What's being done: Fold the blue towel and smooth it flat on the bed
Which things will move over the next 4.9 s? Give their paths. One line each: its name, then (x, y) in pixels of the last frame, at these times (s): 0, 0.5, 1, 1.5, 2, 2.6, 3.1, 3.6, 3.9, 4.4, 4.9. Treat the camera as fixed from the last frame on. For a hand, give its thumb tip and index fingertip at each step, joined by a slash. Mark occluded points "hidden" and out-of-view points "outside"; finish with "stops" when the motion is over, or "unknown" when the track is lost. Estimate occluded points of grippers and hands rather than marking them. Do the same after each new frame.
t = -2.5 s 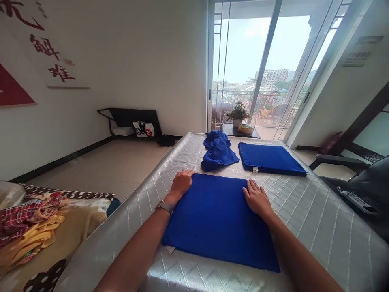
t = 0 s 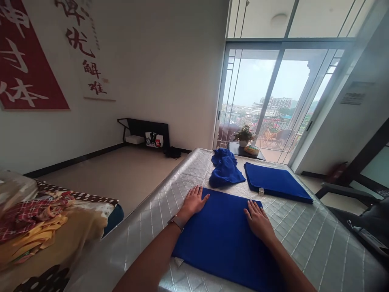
left hand: (209, 194)/(201, 186) (208, 194)/(200, 186) (230, 200)/(223, 191) (249, 210)/(244, 200) (210, 194)/(202, 187) (210, 194)/(202, 186) (220, 195)/(209, 186) (255, 218)/(247, 205) (219, 205)/(211, 194) (209, 200)/(199, 192) (208, 200)/(199, 191)
right hand: (246, 205)/(247, 197) (251, 209)/(253, 200) (251, 209)/(252, 201) (252, 210)/(252, 201) (251, 209)/(251, 200) (248, 214)/(252, 205) (248, 213)/(252, 204) (251, 216)/(251, 205) (250, 213)/(252, 204) (251, 213)/(253, 204) (252, 230)/(255, 217)

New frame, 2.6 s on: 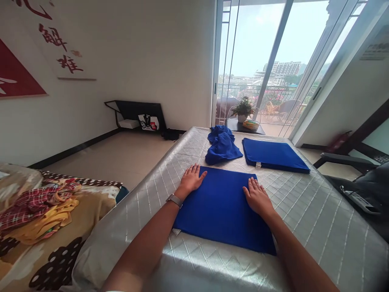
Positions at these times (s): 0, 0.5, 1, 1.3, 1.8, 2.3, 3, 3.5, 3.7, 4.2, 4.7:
left hand: (206, 172)/(199, 165) (216, 172)/(206, 164) (251, 191)/(244, 180) (215, 181)/(208, 172) (205, 178)/(195, 171) (205, 178)/(196, 170) (261, 201)/(253, 189) (201, 195)/(194, 183) (198, 196)/(190, 183) (199, 195)/(190, 182) (266, 226)/(256, 205)
right hand: (244, 188)/(249, 179) (245, 187)/(249, 179) (247, 189)/(249, 179) (246, 187)/(249, 179) (247, 187)/(250, 179) (248, 201)/(252, 190) (250, 204)/(250, 191) (247, 201)/(251, 191) (248, 206)/(253, 195) (250, 225)/(255, 209) (256, 228)/(253, 210)

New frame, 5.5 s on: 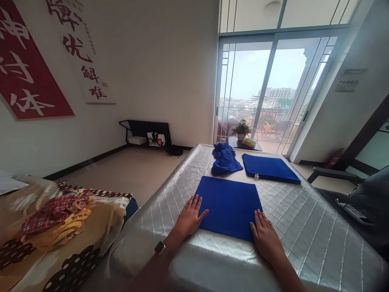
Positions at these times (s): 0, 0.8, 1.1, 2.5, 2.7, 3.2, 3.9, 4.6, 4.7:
left hand: (208, 211)/(202, 197) (207, 211)/(201, 197) (207, 211)/(201, 198) (213, 220)/(207, 205) (204, 219)/(198, 204) (208, 221)/(198, 204) (205, 216)/(197, 202) (241, 206)/(234, 195) (227, 203)/(221, 193)
right hand: (252, 224)/(255, 212) (251, 224)/(255, 212) (252, 225)/(255, 212) (255, 233)/(257, 219) (255, 233)/(258, 219) (251, 221)/(253, 210) (248, 208)/(252, 200) stops

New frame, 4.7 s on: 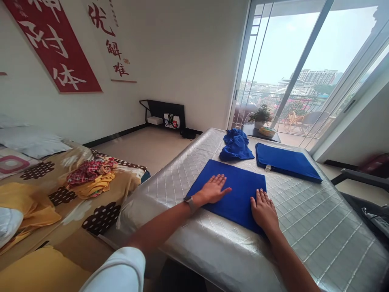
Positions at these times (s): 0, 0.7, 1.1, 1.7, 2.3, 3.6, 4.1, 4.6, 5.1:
left hand: (231, 189)/(225, 178) (211, 182)/(206, 172) (211, 183)/(206, 173) (260, 190)/(255, 181) (218, 170)/(211, 164) (264, 181)/(259, 176) (243, 174)/(238, 168) (221, 165)/(214, 160) (220, 165)/(214, 160)
right hand: (253, 199)/(258, 191) (253, 185)/(258, 180) (253, 186)/(259, 180) (256, 188)/(257, 180) (255, 186)/(259, 180) (256, 182)/(258, 175) stops

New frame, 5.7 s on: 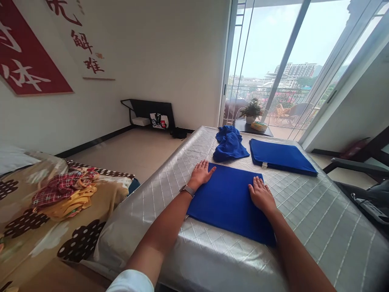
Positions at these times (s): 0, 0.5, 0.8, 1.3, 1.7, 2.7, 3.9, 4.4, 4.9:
left hand: (215, 167)/(208, 161) (256, 188)/(252, 178) (256, 181)/(251, 175) (214, 169)/(207, 163) (214, 169)/(207, 163) (228, 181)/(222, 173) (213, 175)/(205, 168) (262, 204)/(256, 189) (220, 190)/(214, 178)

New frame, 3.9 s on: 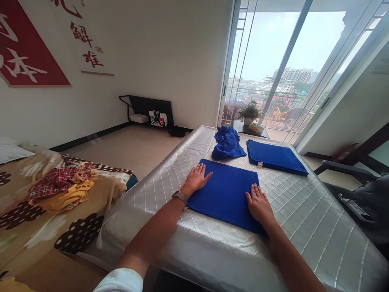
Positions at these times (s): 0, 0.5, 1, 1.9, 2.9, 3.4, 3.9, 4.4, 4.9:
left hand: (211, 172)/(204, 165) (256, 198)/(251, 186) (218, 185)/(212, 174) (210, 180)/(205, 170) (205, 197)/(202, 182) (207, 203)/(203, 182) (207, 202)/(202, 182) (257, 208)/(251, 191) (222, 185)/(216, 175)

